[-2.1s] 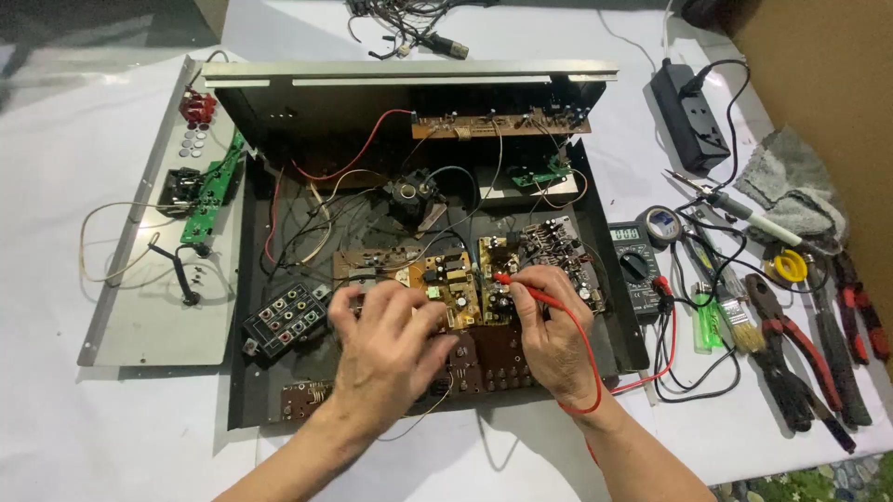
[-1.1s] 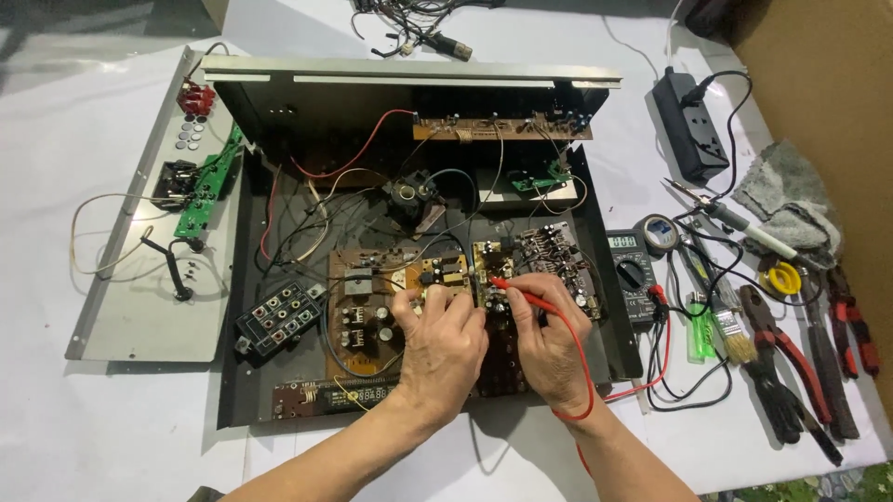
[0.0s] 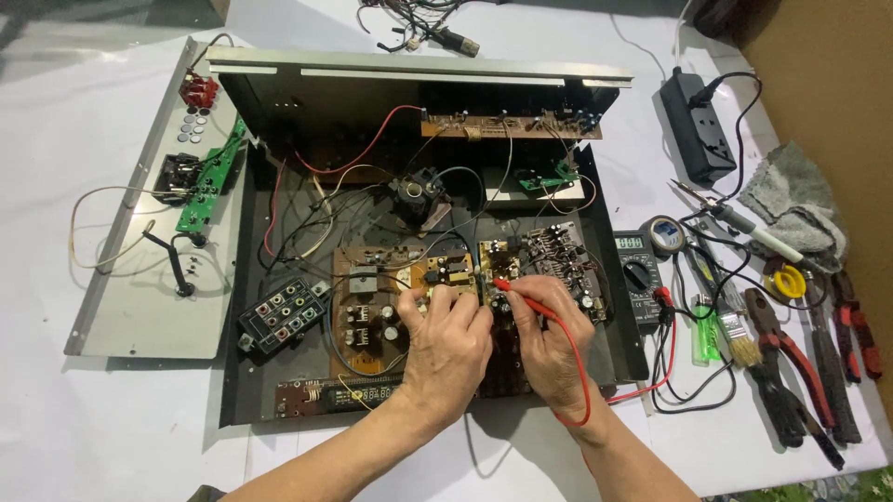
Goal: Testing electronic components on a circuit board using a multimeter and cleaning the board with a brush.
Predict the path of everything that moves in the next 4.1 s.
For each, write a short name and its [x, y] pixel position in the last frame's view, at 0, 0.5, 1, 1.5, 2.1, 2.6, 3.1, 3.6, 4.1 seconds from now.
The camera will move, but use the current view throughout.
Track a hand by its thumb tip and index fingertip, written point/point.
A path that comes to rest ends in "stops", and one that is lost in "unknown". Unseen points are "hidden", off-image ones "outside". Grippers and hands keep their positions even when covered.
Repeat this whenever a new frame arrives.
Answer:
red multimeter test probe: [525, 297] [526, 297] [524, 298] [539, 296] [544, 293] stops
left hand: [478, 321]/[479, 327] [477, 318]/[479, 327] [478, 316]/[481, 326] [476, 327]/[482, 318] [487, 322]/[483, 302] stops
right hand: [512, 293]/[509, 289] [514, 294]/[509, 288] [512, 295]/[509, 289] [536, 283]/[522, 289] [540, 279]/[534, 288] [537, 275]/[529, 285] [545, 276]/[533, 286] stops

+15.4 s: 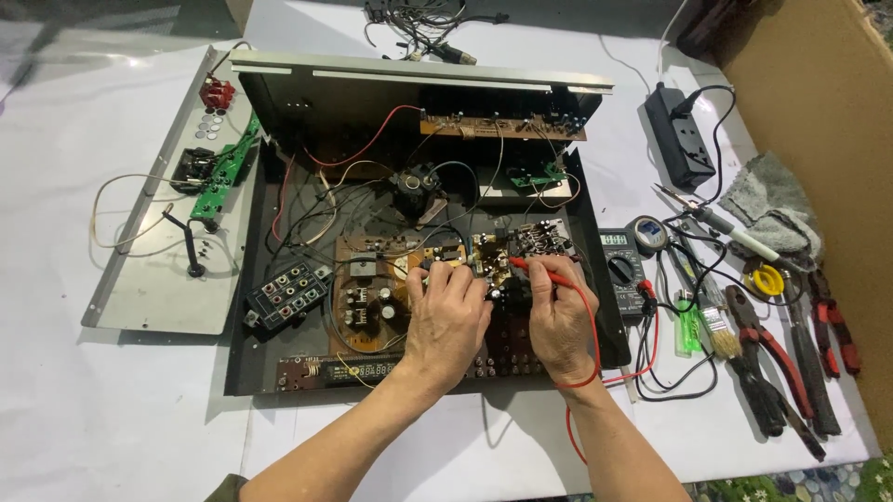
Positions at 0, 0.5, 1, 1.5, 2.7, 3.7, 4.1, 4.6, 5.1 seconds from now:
right hand: [539, 260]/[526, 266] [540, 260]/[526, 267] [536, 259]/[524, 266] [536, 260]/[524, 265] [533, 260]/[520, 267] [529, 261]/[515, 264] [533, 260]/[518, 265] [531, 261]/[518, 270] [518, 263]/[509, 271]

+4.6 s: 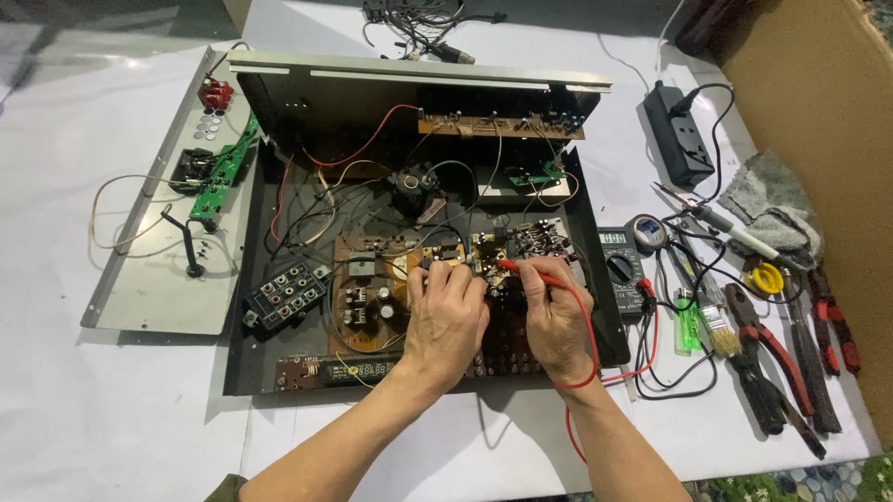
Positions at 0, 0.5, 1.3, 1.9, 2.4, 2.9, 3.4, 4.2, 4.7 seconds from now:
red multimeter test probe: [529, 273] [523, 277] [525, 279] [521, 282] [519, 284] [519, 285] [520, 284] [516, 286] [512, 283]
right hand: [530, 260]/[517, 269] [517, 262]/[508, 270] [524, 265]/[512, 277] [510, 271]/[502, 280] [507, 274]/[498, 282] [508, 274]/[499, 282] [510, 273]/[499, 281] [503, 276]/[498, 286] [501, 280]/[498, 277]

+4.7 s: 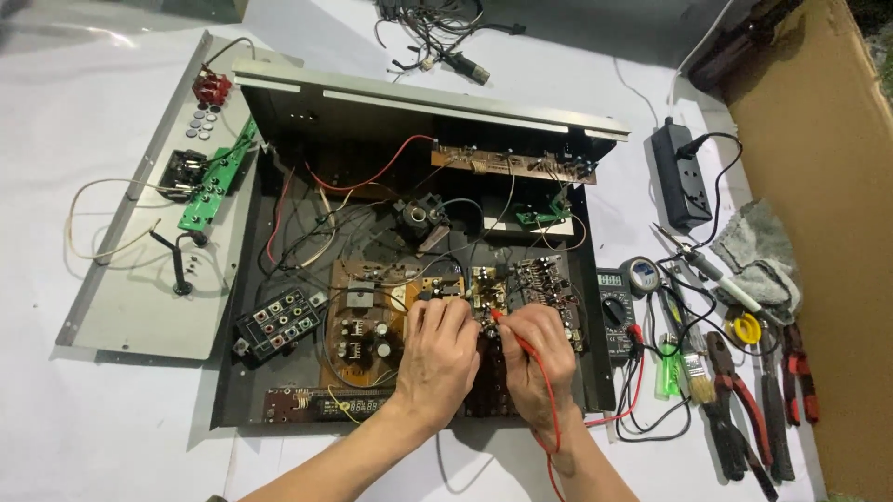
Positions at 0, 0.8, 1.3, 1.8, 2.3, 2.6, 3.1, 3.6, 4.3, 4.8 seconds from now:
red multimeter test probe: [513, 332] [515, 320] [521, 322] [522, 321] [520, 317] [522, 319] [528, 321] [529, 320] [522, 319] [523, 317]
right hand: [503, 329]/[500, 323] [508, 323]/[501, 314] [515, 319]/[505, 314] [517, 318]/[508, 313] [511, 317]/[504, 309] [518, 315]/[508, 313] [527, 314]/[516, 316] [529, 316]/[518, 315] [517, 314]/[508, 311] [521, 314]/[511, 311]

